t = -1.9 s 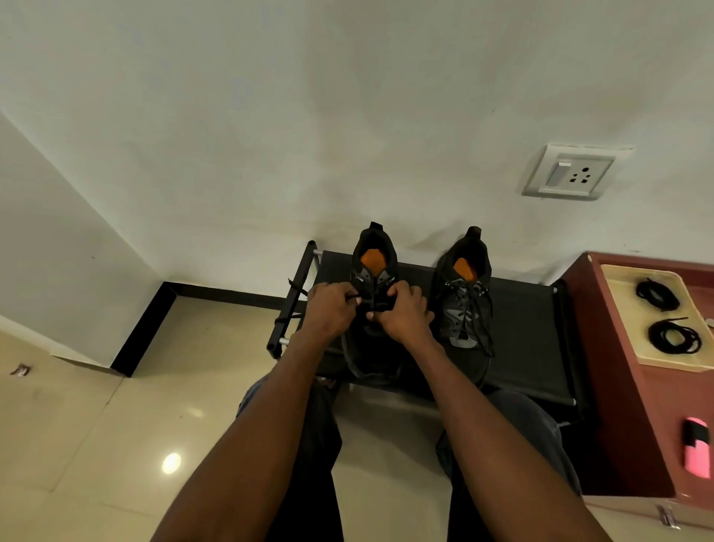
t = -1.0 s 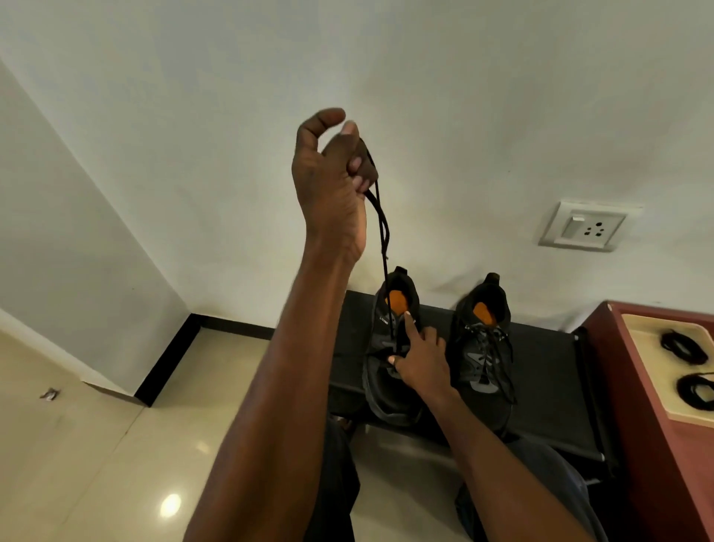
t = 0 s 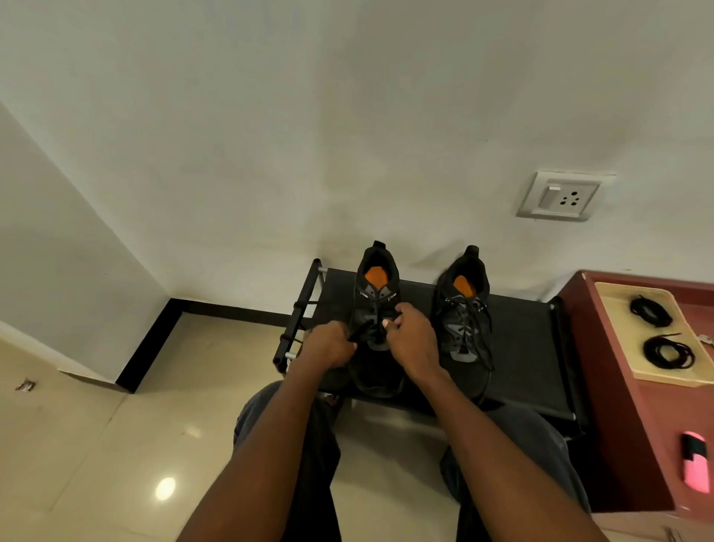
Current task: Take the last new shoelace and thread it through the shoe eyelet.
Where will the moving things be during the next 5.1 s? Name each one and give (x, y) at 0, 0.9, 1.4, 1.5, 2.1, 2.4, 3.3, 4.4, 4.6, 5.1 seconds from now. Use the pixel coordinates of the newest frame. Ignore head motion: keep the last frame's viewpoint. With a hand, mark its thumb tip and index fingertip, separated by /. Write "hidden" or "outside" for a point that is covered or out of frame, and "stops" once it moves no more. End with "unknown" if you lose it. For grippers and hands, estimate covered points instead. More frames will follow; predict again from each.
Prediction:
black shoelace: (368, 324) (370, 309) (379, 315) (376, 312) (375, 316) (377, 321) (376, 316) (385, 307) stops
left hand: (356, 347)/(349, 347) (310, 313)/(308, 320) (359, 304)/(364, 307) (327, 298)/(332, 298) (357, 307)/(362, 311) (376, 312)/(380, 317) (363, 303)/(368, 305) (378, 306)/(379, 304) stops
right hand: (386, 320)/(395, 308) (430, 281)/(429, 278) (406, 299)/(405, 298) (417, 300)/(412, 299) (396, 311)/(391, 314) (383, 309)/(386, 310) (397, 302)/(379, 283) (394, 296)/(390, 300) stops

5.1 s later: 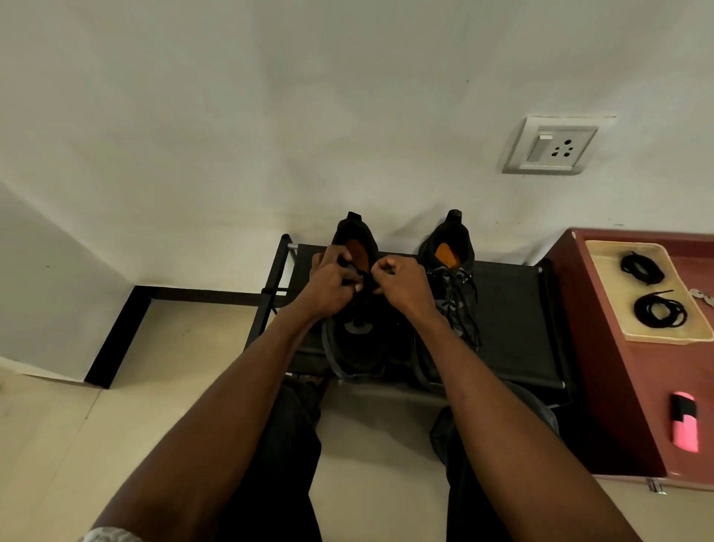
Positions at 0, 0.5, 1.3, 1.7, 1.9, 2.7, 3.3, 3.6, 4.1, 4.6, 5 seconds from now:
black shoelace: (367, 283) (366, 284) (363, 291) (365, 278) (380, 239) (368, 291) (398, 200) (415, 203) (348, 296) (341, 298) (353, 291)
left hand: (358, 284)/(360, 283) (360, 285)/(361, 287) (364, 312)/(364, 269) (366, 315)/(358, 268) (368, 315)/(359, 268) (363, 313)/(359, 270) (367, 318)/(360, 268) (368, 315)/(360, 267) (341, 296)/(332, 318) (329, 297)/(346, 272) (284, 296)/(275, 289)
right hand: (377, 268)/(374, 278) (378, 272)/(372, 273) (367, 289)/(368, 292) (382, 269)/(376, 278) (412, 202)/(408, 201) (371, 292)/(369, 299) (437, 136)/(421, 153) (462, 150)/(446, 167) (352, 291)/(346, 313) (339, 263)/(344, 292) (402, 257)/(400, 271)

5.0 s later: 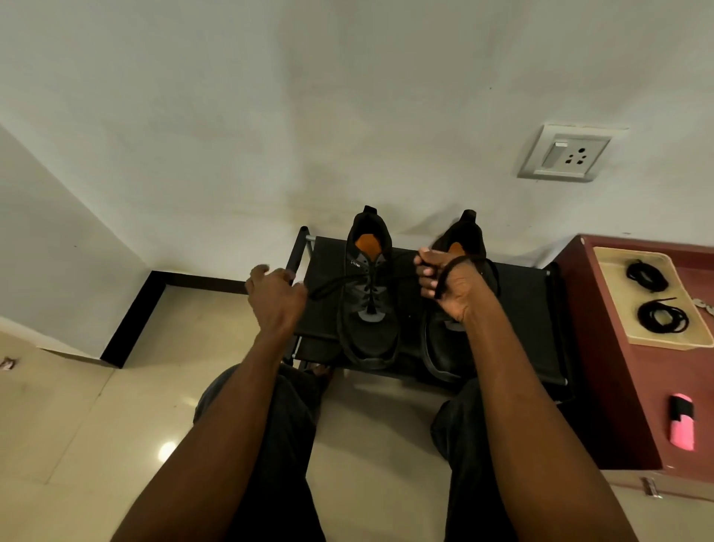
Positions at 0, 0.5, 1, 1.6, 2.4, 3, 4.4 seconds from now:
black shoelace: (368, 282) (370, 280) (365, 283) (367, 283) (378, 279) (384, 278) (402, 250)
left hand: (301, 283)/(292, 277) (325, 258)/(329, 262) (362, 276)/(359, 247) (364, 270)/(366, 266) (371, 268)/(370, 272) (377, 283)/(378, 267) (376, 293)/(365, 251)
right hand: (417, 251)/(415, 264) (408, 266)/(399, 272) (381, 277)/(370, 279) (378, 269)/(378, 264) (402, 276)/(383, 253) (399, 279)/(394, 257) (403, 254)/(401, 247)

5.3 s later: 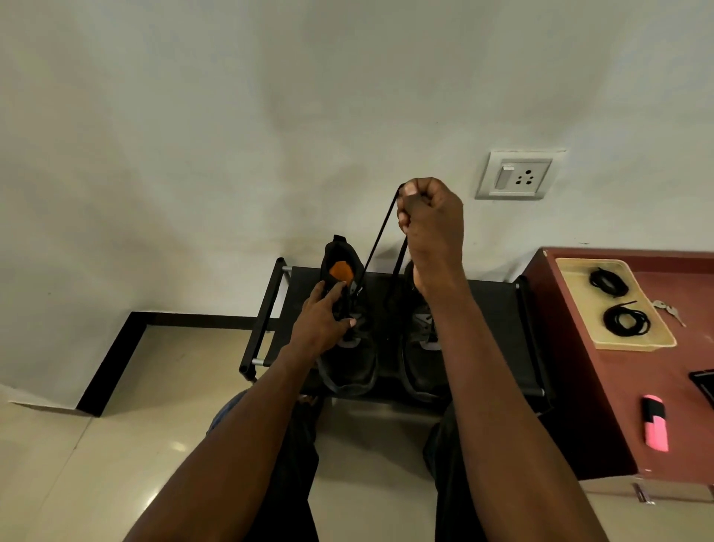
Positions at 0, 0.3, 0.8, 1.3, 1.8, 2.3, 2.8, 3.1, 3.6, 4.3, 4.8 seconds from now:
black shoelace: (382, 232) (383, 232) (358, 312) (323, 314) (342, 315) (345, 312) (339, 313) stops
left hand: (353, 322)/(342, 279) (353, 322)/(342, 280) (347, 317)/(323, 282) (312, 298)/(336, 305) (309, 312)/(315, 303) (314, 309)/(317, 305) (325, 304)/(331, 298) (322, 281)/(323, 292) (344, 283)/(325, 301) (327, 295)/(329, 302) (329, 311)/(335, 302)
right hand: (406, 193)/(397, 198) (416, 192)/(407, 198) (367, 325)/(370, 312) (324, 284)/(314, 279) (382, 296)/(376, 272) (393, 301)/(393, 284) (343, 308)/(343, 303) (358, 299)/(354, 299) (355, 301)/(348, 304) (350, 299)/(345, 306) (346, 303)/(341, 305)

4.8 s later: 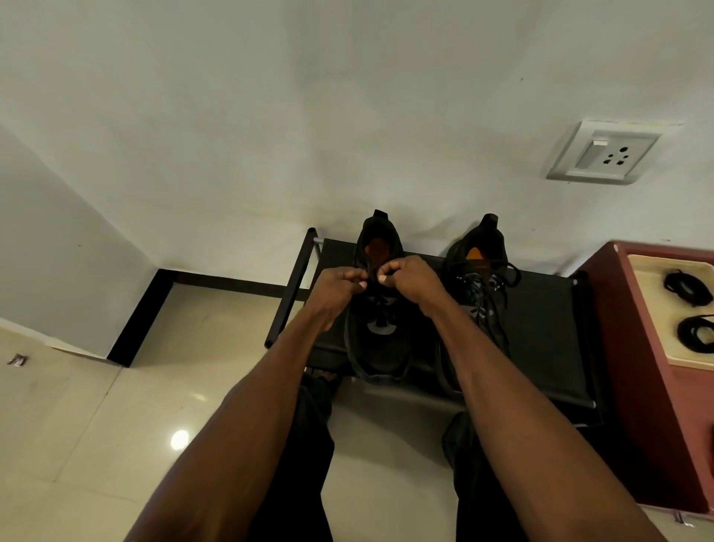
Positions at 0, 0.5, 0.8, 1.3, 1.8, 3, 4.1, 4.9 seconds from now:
black shoelace: (374, 286) (374, 286) (374, 288) (363, 273) (324, 203) (344, 196) (379, 290) (374, 287)
left hand: (363, 288)/(370, 279) (368, 294)/(368, 284) (370, 287)/(371, 285) (349, 246)/(354, 245) (290, 225)/(277, 221) (311, 112)/(329, 145) (362, 278)/(370, 280) (358, 278)/(362, 266)
right hand: (382, 281)/(377, 283) (381, 282)/(380, 280) (379, 286)/(376, 279) (373, 297)/(387, 248) (375, 294)/(400, 247) (377, 299)/(392, 254) (390, 275)/(377, 274) (381, 279)/(378, 264)

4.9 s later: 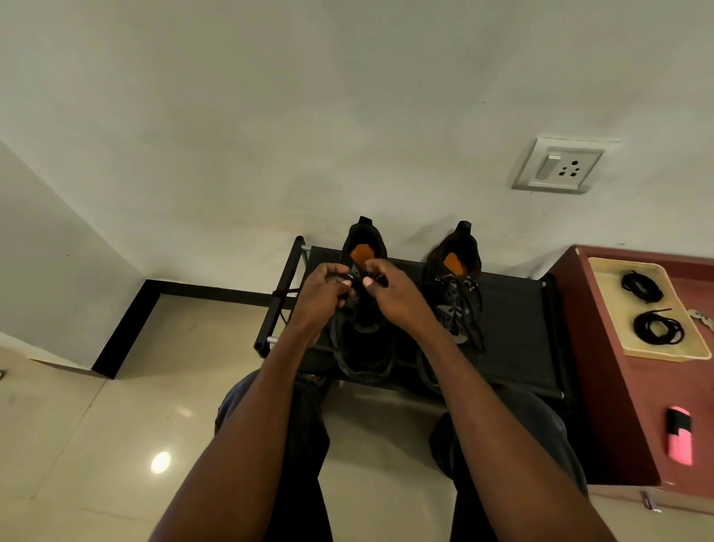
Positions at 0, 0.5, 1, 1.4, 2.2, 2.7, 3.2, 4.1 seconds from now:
black shoelace: (359, 291) (363, 289) (361, 287) (355, 287) (352, 284) (353, 286) (343, 197) (348, 275)
left hand: (344, 282)/(347, 271) (338, 277)/(341, 274) (354, 271)/(360, 271) (337, 275)/(344, 271) (344, 283)/(348, 275) (347, 276)/(353, 280) (314, 132)/(317, 129) (339, 261)/(339, 276)
right hand: (365, 283)/(362, 269) (400, 278)/(398, 259) (364, 273)/(359, 273) (373, 265)/(366, 266) (358, 275)/(358, 272) (356, 299)/(359, 257) (357, 301)/(389, 247) (358, 302)/(377, 248)

